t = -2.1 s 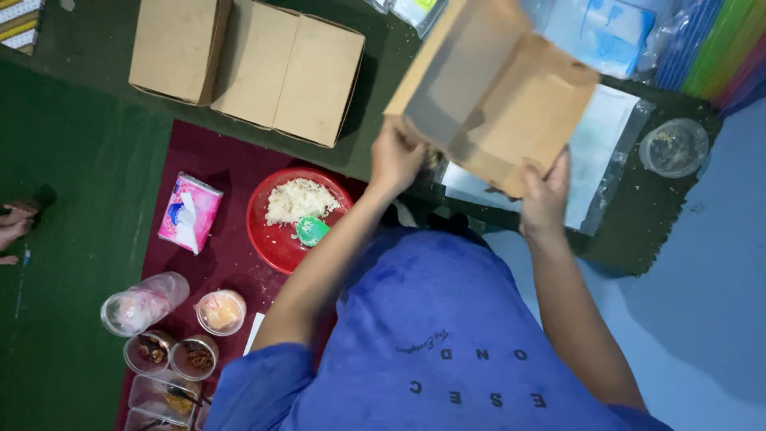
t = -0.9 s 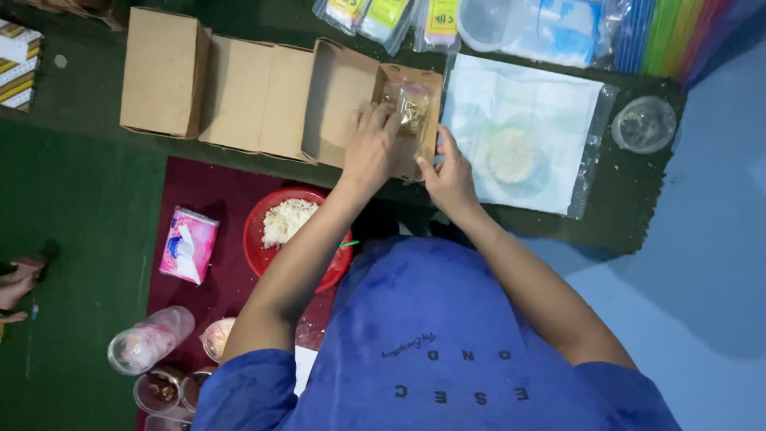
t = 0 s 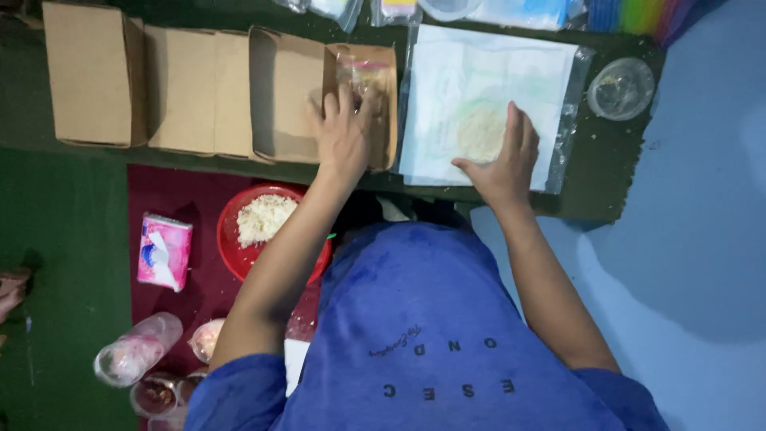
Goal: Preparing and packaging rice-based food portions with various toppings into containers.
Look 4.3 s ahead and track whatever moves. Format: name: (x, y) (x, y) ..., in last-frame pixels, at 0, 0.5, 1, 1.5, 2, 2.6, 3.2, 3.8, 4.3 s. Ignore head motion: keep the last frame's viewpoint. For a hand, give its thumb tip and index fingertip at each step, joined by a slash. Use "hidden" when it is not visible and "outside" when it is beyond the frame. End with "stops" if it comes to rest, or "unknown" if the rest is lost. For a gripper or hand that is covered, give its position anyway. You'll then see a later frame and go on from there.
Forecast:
small clear plastic cup: (482, 133) (500, 137) (583, 134) (566, 124) (485, 125) (492, 120) (485, 121) stops
molded white rice portion: (481, 133) (500, 137) (581, 136) (563, 124) (484, 125) (495, 120) stops
left hand: (366, 119)/(370, 94) (388, 164)/(375, 142) (466, 178)/(471, 140) (472, 164)/(452, 105) (452, 192)/(435, 137) (474, 159)/(468, 102) (481, 157)/(479, 100) (478, 150)/(484, 95) (478, 121)/(462, 96)
right hand: (451, 164)/(512, 104) (472, 156)/(536, 104) (616, 153)/(594, 119) (565, 136)/(579, 94) (464, 151)/(520, 94) (486, 143)/(521, 104) (488, 130)/(506, 111) (487, 126)/(500, 111) (488, 124)/(502, 113)

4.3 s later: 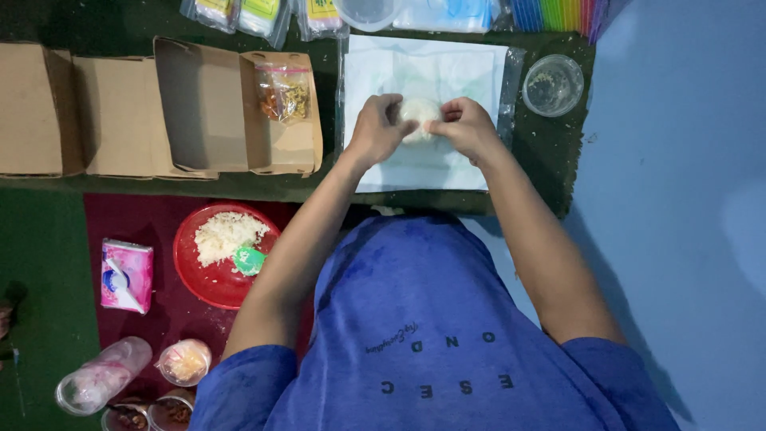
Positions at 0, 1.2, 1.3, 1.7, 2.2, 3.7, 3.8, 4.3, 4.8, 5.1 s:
small clear plastic cup: (419, 119) (470, 144) (494, 143) (547, 153) stops
white food wrapping paper: (421, 115) (421, 115) (421, 115) (420, 117) (418, 114) (426, 100) (426, 100) (414, 121) stops
left hand: (415, 123)/(400, 99) (423, 143)/(415, 111) (406, 176)/(409, 150) (395, 188)/(398, 181) (395, 173)/(393, 168) (409, 73)/(405, 56) (404, 67)/(400, 69) (408, 125)/(405, 127) (408, 122)/(403, 123) (415, 110)/(413, 96)
right hand: (425, 125)/(441, 113) (489, 138)/(492, 135) (512, 152)/(516, 150) (514, 173)/(538, 162) (425, 180)/(432, 161) (416, 150)/(418, 120) (417, 148)/(418, 118) (413, 134)/(416, 102) (420, 140)/(418, 124) (427, 139)/(419, 127)

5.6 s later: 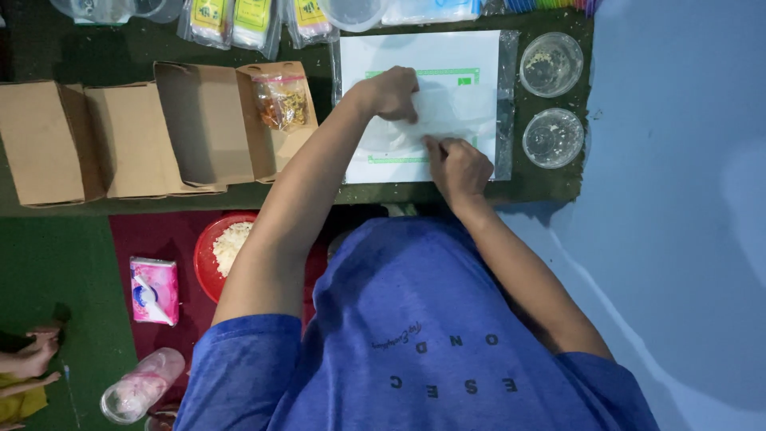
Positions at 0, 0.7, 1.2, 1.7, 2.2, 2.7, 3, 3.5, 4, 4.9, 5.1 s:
white food wrapping paper: (424, 117) (416, 96) (393, 93) (395, 122) (410, 145) (409, 131) (405, 137) (403, 132) (397, 113) (395, 110) (392, 122)
left hand: (410, 122)/(403, 111) (417, 127)/(409, 96) (407, 122)/(393, 88) (386, 59)/(370, 32) (412, 103)/(413, 88) (404, 106)/(410, 118) (402, 96)/(402, 119) (424, 142)/(406, 124) (419, 124)/(395, 116) (370, 107)/(357, 117) (375, 95)/(369, 101)
right hand: (425, 138)/(436, 147) (421, 134)/(438, 106) (395, 136)/(406, 102) (408, 157)/(406, 119) (413, 143)/(416, 109) (406, 118)/(423, 92) (400, 98)/(420, 62) (417, 95)/(422, 85) (394, 102)/(411, 84) (397, 95)/(405, 103) (391, 102)/(399, 112)

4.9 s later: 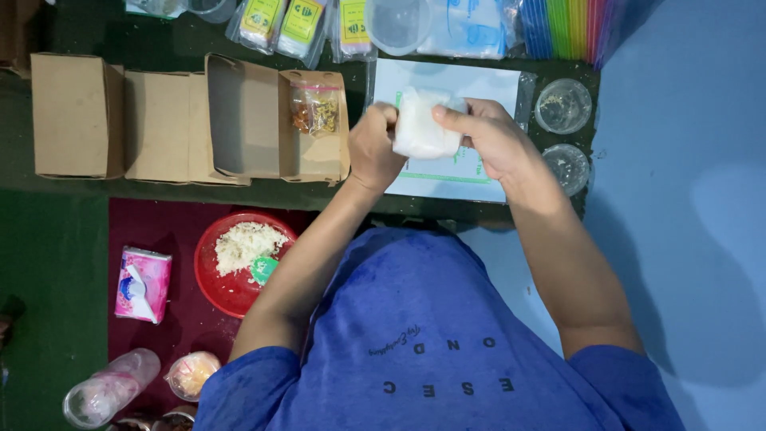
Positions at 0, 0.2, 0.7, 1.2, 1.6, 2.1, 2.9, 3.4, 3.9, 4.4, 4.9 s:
brown cardboard takeaway box: (278, 120) (278, 120) (278, 120) (278, 120) (278, 120) (278, 120) (278, 120) (278, 120) (278, 120) (271, 118) (301, 118)
white food wrapping paper: (427, 125) (427, 133) (433, 121) (429, 113) (457, 117) (426, 155) (308, 148) (320, 151) (314, 147) (307, 151) hidden
left hand: (403, 120)/(391, 127) (417, 107)/(414, 110) (444, 135)/(415, 118) (424, 115)/(413, 99) (441, 161)/(456, 146) (421, 168)/(413, 153) (310, 154)/(290, 134) (316, 153)/(300, 140) (322, 167)/(313, 143) (227, 174)/(202, 144) (307, 185)/(318, 160)
right hand: (434, 110)/(436, 120) (429, 116)/(431, 127) (427, 136)/(437, 101) (444, 120)/(458, 119) (464, 117)/(471, 106) (424, 165)/(439, 139) (382, 172)/(387, 153) (366, 178)/(370, 160) (346, 190)/(340, 157) (348, 193)/(345, 156) (350, 192)/(347, 156)

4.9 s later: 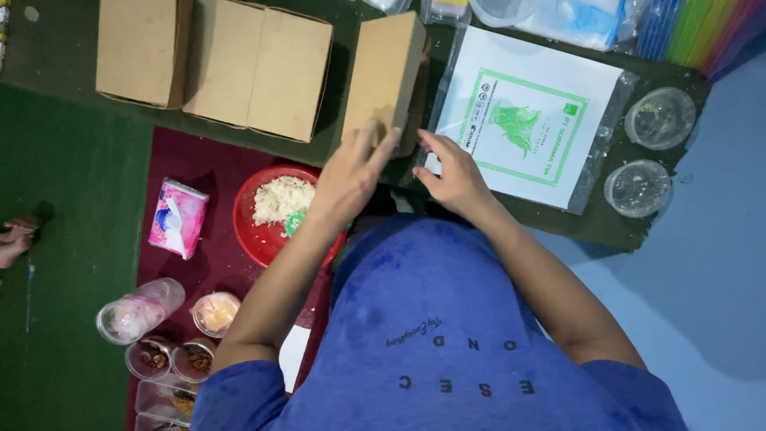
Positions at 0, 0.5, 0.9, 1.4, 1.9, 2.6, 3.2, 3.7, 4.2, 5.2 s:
brown cardboard takeaway box: (385, 81) (389, 86) (389, 85) (331, 64) (214, 55) stops
brown cardboard takeaway box: hidden hidden hidden hidden hidden hidden hidden outside outside (401, 72)
left hand: (378, 156)/(397, 132) (409, 164)/(415, 134) (403, 150)/(378, 125) (351, 132)/(305, 97) (242, 106)/(218, 90) (331, 131)/(325, 101) (293, 115)/(292, 115) outside outside (407, 149)/(385, 94)
right hand: (415, 170)/(420, 130) (419, 169)/(417, 130) (436, 173)/(439, 135) (449, 168)/(449, 133) (421, 159)/(421, 123) (450, 160)/(455, 125) (411, 141)/(405, 112) (260, 50)/outside (270, 50)/outside (419, 117)/(432, 88)

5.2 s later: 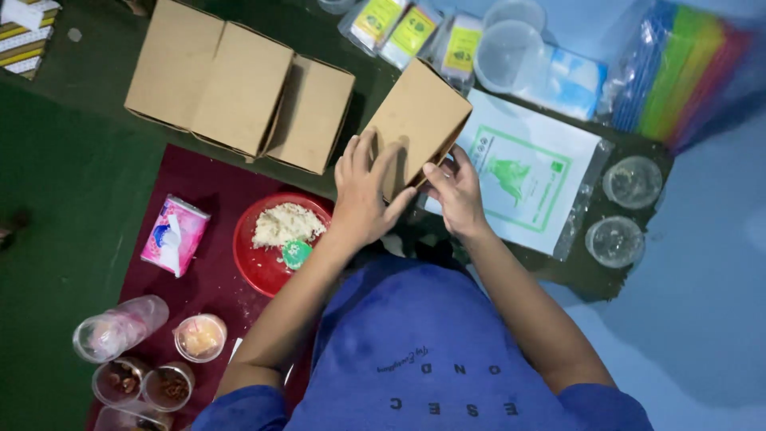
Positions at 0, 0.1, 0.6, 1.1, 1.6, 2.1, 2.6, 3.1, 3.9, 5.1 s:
small clear plastic cup: (614, 241) (614, 241) (614, 241) (614, 241) (620, 241) (480, 185) (386, 284) (362, 317) (317, 332) (238, 374)
brown cardboard takeaway box: (415, 126) (420, 135) (396, 149) (362, 136) (367, 149) (367, 149) (367, 149) (367, 149) (367, 149) hidden
left hand: (414, 191)/(399, 142) (418, 194)/(404, 144) (322, 151)/(342, 152) (296, 144)/(288, 132) (330, 161)/(309, 144) (436, 244)/(424, 223) (393, 320)/(372, 309) (379, 354)/(364, 349) (338, 379)/(322, 377) (308, 337)/(296, 338)
right hand: (425, 164)/(438, 140) (428, 176)/(441, 149) (446, 178)/(443, 168) (413, 159)/(415, 154) (591, 248)/(620, 237) (495, 216)/(486, 220) (406, 293)/(403, 299) (381, 324)/(380, 332) (332, 335)/(332, 343) (228, 383)/(226, 386)

